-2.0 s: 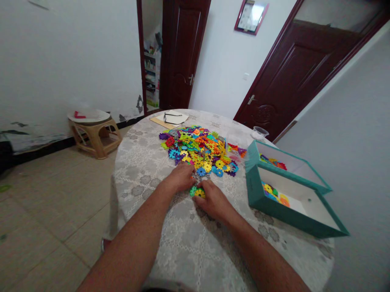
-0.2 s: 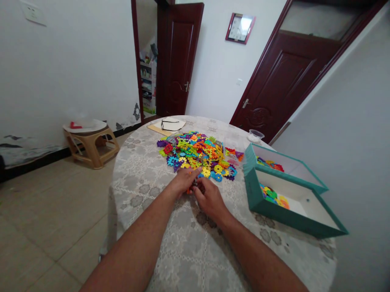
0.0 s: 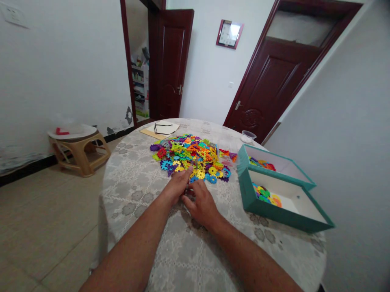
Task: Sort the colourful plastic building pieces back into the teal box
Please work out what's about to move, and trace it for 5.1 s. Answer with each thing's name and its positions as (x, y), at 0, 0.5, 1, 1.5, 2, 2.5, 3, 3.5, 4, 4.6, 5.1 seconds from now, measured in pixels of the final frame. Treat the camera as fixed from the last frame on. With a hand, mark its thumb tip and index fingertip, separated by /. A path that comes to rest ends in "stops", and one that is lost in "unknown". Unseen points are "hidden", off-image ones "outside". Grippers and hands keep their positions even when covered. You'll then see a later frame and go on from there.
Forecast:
orange triangle piece: (188, 192) (199, 180) (228, 159) (228, 146) stops
bunch of yellow triangle pieces: hidden hidden hidden hidden (213, 164) (207, 169) (206, 171) (212, 169) (207, 171) (210, 171) (205, 174)
left hand: (194, 167)/(190, 181) (196, 169)/(197, 176) (186, 178)/(191, 173) (190, 184)/(191, 181) (185, 181)/(188, 178) (186, 171)/(186, 170) (183, 177)/(191, 170) (187, 181)/(187, 179) (179, 174)/(182, 174) (188, 183)/(190, 173) (189, 185)/(188, 181)
right hand: (185, 197)/(185, 192) (204, 186)/(204, 189) (221, 158)/(219, 155) (202, 177)/(199, 172) (206, 175)/(206, 172) (203, 173)/(203, 172) (204, 174)/(204, 166) (209, 171)/(208, 168) (204, 175)/(203, 172) (209, 174)/(208, 172) (205, 177)/(203, 175)

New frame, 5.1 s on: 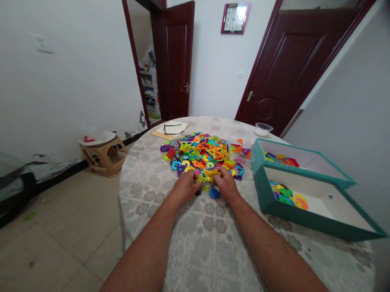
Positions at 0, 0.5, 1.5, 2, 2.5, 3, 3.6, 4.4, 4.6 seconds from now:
bunch of yellow triangle pieces: (214, 173) (209, 173) (233, 149) (234, 146) (234, 146) (234, 146) (234, 146) (234, 146) hidden
left hand: (199, 184)/(198, 181) (200, 171)/(198, 171) (199, 167)/(202, 174) (194, 167)/(198, 174) (198, 176)/(200, 172) (198, 178)/(200, 177) (197, 175)/(196, 177) (202, 175)/(200, 178) (211, 196)/(212, 184)
right hand: (214, 176)/(213, 173) (211, 174)/(209, 172) (233, 152)/(238, 144) (220, 171)/(216, 169) (204, 185)/(204, 182) (213, 172)/(210, 168) (210, 177)/(207, 170) (225, 159)/(225, 158) (240, 155)/(240, 148)

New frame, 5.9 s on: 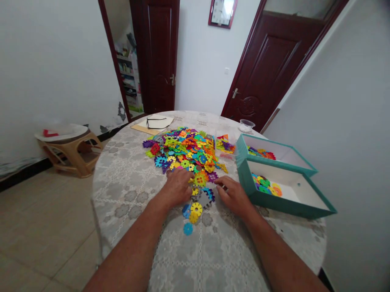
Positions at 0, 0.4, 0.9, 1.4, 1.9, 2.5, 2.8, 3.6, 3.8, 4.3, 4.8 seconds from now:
grey square piece: hidden hidden (216, 182) (207, 190) (204, 186) (209, 186) (243, 161) hidden hidden hidden hidden
left hand: (188, 188)/(194, 180) (189, 188)/(192, 184) (192, 179)/(193, 175) (198, 178)/(198, 179) (204, 187)/(205, 178) (207, 189)/(208, 185) (194, 173)/(194, 172) (189, 171)/(191, 170) (189, 170)/(190, 170) (189, 171)/(190, 171) (199, 186)/(202, 185)
right hand: (218, 187)/(213, 184) (205, 206)/(200, 191) (222, 180)/(218, 181) (213, 184)/(210, 186) (209, 184)/(209, 186) (215, 189)/(211, 185) (251, 159)/(249, 157) (197, 276)/(198, 274) (196, 247)/(198, 250) (195, 198)/(195, 199) (210, 193)/(213, 190)

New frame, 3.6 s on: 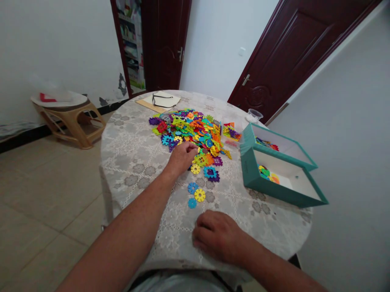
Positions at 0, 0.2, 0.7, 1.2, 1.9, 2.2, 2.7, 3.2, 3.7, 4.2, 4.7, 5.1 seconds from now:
stack of blue, purple and orange square pieces: (211, 174) (211, 174) (211, 173) (211, 172) (211, 173) (211, 166) (204, 162) (207, 167) (204, 166) (202, 168) (204, 168) (198, 163)
left hand: (197, 151)/(198, 151) (197, 151)/(197, 151) (196, 151)/(198, 152) (205, 167)/(207, 166) (206, 174)/(209, 168) (208, 167)/(210, 160) (204, 162)/(201, 161) (205, 168)/(207, 163) (198, 168)/(201, 167) (194, 170)/(203, 164) (196, 170)/(202, 169) (191, 166)/(195, 165)
right hand: (198, 240)/(199, 239) (199, 218)/(199, 220) (199, 177)/(199, 178) (213, 175)/(216, 173) (216, 180)/(215, 169) (215, 174)/(215, 160) (219, 167)/(219, 166) (220, 164)/(220, 169) (215, 164)/(211, 158) (222, 163)/(219, 162) (217, 168)/(212, 164) (212, 171)/(202, 163)

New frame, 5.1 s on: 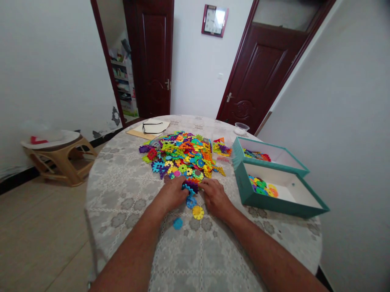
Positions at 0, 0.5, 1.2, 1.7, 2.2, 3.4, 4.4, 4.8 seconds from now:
stack of blue, purple and orange square pieces: (191, 187) (197, 189) (210, 185) (263, 150) hidden hidden hidden hidden
handful of blue and yellow discs: hidden hidden hidden hidden hidden (188, 190) (202, 186) (202, 183)
left hand: (184, 191)/(188, 190) (189, 193)/(195, 190) (202, 194)/(205, 185) (197, 183)/(198, 182) (180, 170)/(181, 170) (180, 174)/(182, 172) (187, 180)/(191, 179) (185, 184)/(190, 179)
right hand: (207, 193)/(196, 186) (210, 187)/(206, 178) (213, 194)/(208, 178) (261, 154)/(262, 147) unknown

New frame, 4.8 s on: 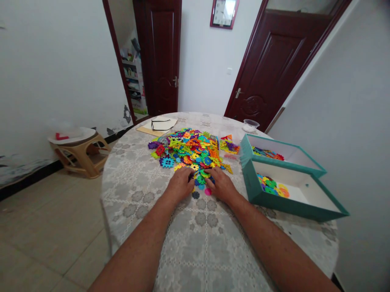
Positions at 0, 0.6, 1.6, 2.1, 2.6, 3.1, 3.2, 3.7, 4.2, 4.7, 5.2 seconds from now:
handful of blue and yellow discs: (208, 179) (222, 170) (266, 181) hidden hidden hidden hidden hidden hidden hidden hidden
handful of mixed colour discs: hidden hidden (205, 183) (205, 184) (204, 181) (217, 175) (229, 169) (261, 173) hidden hidden hidden
yellow snowflake disc: hidden hidden hidden hidden hidden (212, 189) (212, 189) (212, 189) (212, 188) (203, 181) (203, 184)
left hand: (191, 180)/(196, 175) (191, 179)/(195, 176) (188, 182)/(195, 172) (197, 186)/(202, 182) (194, 182)/(201, 178) (188, 172)/(189, 167) (187, 171)/(188, 167) stops
right hand: (207, 179)/(204, 172) (222, 166)/(222, 169) (212, 185)/(210, 176) (205, 191)/(204, 176) (207, 186)/(206, 183) (217, 176)/(215, 176) (227, 170)/(225, 169) (268, 167)/(265, 168) (214, 188)/(214, 187) (208, 188)/(205, 184) (204, 187)/(199, 178)

